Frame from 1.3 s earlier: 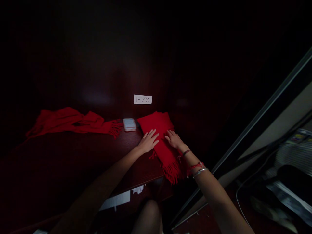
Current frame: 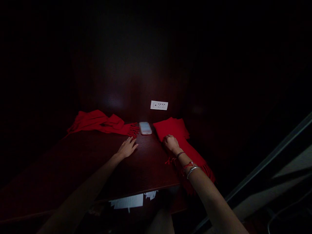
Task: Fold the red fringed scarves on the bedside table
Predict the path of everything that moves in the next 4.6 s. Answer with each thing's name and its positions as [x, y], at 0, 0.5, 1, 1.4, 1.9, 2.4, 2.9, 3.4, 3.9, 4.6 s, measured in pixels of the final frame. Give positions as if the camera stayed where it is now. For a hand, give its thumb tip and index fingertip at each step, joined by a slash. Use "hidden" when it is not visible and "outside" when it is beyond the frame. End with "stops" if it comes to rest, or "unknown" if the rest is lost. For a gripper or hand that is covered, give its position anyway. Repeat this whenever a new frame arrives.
red fringed scarf: [101, 123] [101, 123] [102, 123] [102, 122] [102, 123] [112, 134] [111, 135] [121, 135] [124, 139] [129, 138]
left hand: [137, 145]/[135, 140] [105, 137]/[102, 132] [100, 135]/[95, 129] [99, 136]/[94, 128] [97, 136]/[91, 129] [99, 134]/[87, 127] [90, 124]/[94, 126] [86, 127]/[80, 120] [121, 147]/[122, 147] [107, 132]/[109, 131]
right hand: [165, 139]/[165, 140] [132, 135]/[132, 134] [121, 133]/[119, 135] [117, 132]/[114, 132] [111, 133]/[108, 136] [129, 137]/[128, 139] [127, 134]/[126, 130] [150, 118]/[151, 114] [129, 131]/[129, 128] unknown

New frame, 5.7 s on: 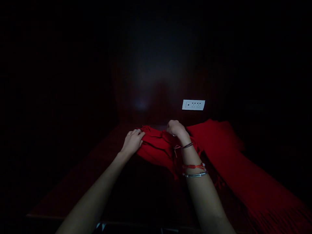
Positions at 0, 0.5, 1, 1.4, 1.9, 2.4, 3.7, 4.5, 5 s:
red fringed scarf: [158, 146] [162, 150] [164, 157] [179, 164] [169, 163] [165, 156] [157, 162] [160, 158] [164, 143]
left hand: [141, 140]/[145, 135] [158, 141]/[162, 138] [155, 136]/[152, 138] [148, 136]/[151, 138] [138, 143]/[139, 141] [126, 138]/[121, 139] [154, 145]/[154, 142] [149, 139]/[146, 137] [133, 129]/[135, 131]
right hand: [166, 132]/[167, 130] [176, 132]/[179, 138] [194, 136]/[194, 143] [205, 145]/[205, 145] [175, 144]/[176, 145] [191, 135]/[192, 136] [160, 142]/[165, 139] [175, 140]/[176, 139] [195, 123]/[192, 124]

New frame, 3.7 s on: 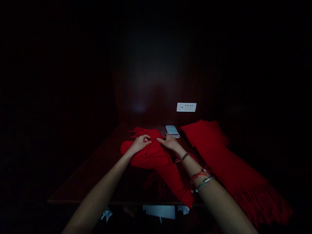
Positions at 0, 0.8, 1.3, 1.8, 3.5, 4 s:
red fringed scarf: [155, 156] [158, 153] [160, 139] [158, 153] [168, 145] [194, 125]
left hand: [152, 142]/[152, 139] [147, 137]/[145, 136] [134, 128]/[135, 130] [150, 141]/[150, 142] [148, 138]/[151, 134] [141, 123]/[146, 123]
right hand: [157, 139]/[162, 136] [170, 137]/[171, 136] [185, 121]/[184, 123] [169, 144]/[171, 143] [178, 118]/[174, 119] [222, 107]/[222, 109]

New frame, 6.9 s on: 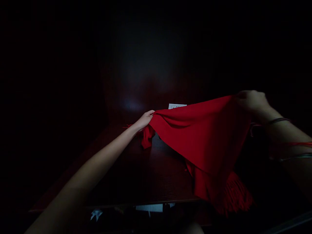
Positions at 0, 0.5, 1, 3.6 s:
red fringed scarf: [195, 131] [177, 144] [185, 139] [151, 129]
left hand: [156, 116]/[160, 117] [162, 132]/[161, 125] [168, 117]/[170, 115] [68, 96]/[64, 94]
right hand: [228, 101]/[228, 98] [173, 127]/[169, 128] [178, 115]/[180, 115] [224, 109]/[225, 111]

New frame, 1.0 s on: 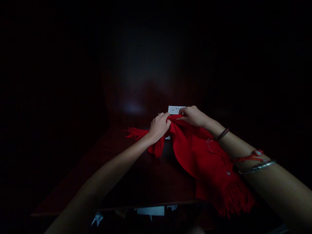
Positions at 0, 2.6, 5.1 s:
red fringed scarf: [184, 142] [152, 133] [140, 149]
left hand: [167, 120]/[170, 119] [71, 102]/[67, 100] [145, 152]/[146, 149]
right hand: [177, 119]/[179, 118] [222, 112]/[223, 114] [183, 169]/[178, 149]

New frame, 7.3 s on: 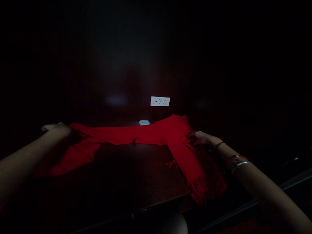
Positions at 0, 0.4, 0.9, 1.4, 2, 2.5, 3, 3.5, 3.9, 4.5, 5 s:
red fringed scarf: [117, 135] [114, 136] [116, 137] [114, 139] [114, 140] [112, 142] [102, 152] [99, 149] [101, 150] stops
left hand: [81, 132]/[69, 129] [134, 143]/[140, 135] [142, 143]/[146, 135] [138, 140]/[142, 138] [142, 140]/[143, 140] [138, 140]/[138, 141] unknown
right hand: [194, 142]/[189, 138] [178, 145]/[174, 138] [176, 141]/[175, 140] [181, 140]/[180, 140] [182, 141]/[180, 141] [182, 139]/[180, 140] [182, 141]/[181, 138] [171, 151]/[168, 149] [176, 155]/[176, 151] [181, 149]/[181, 150] [179, 150]/[179, 152]

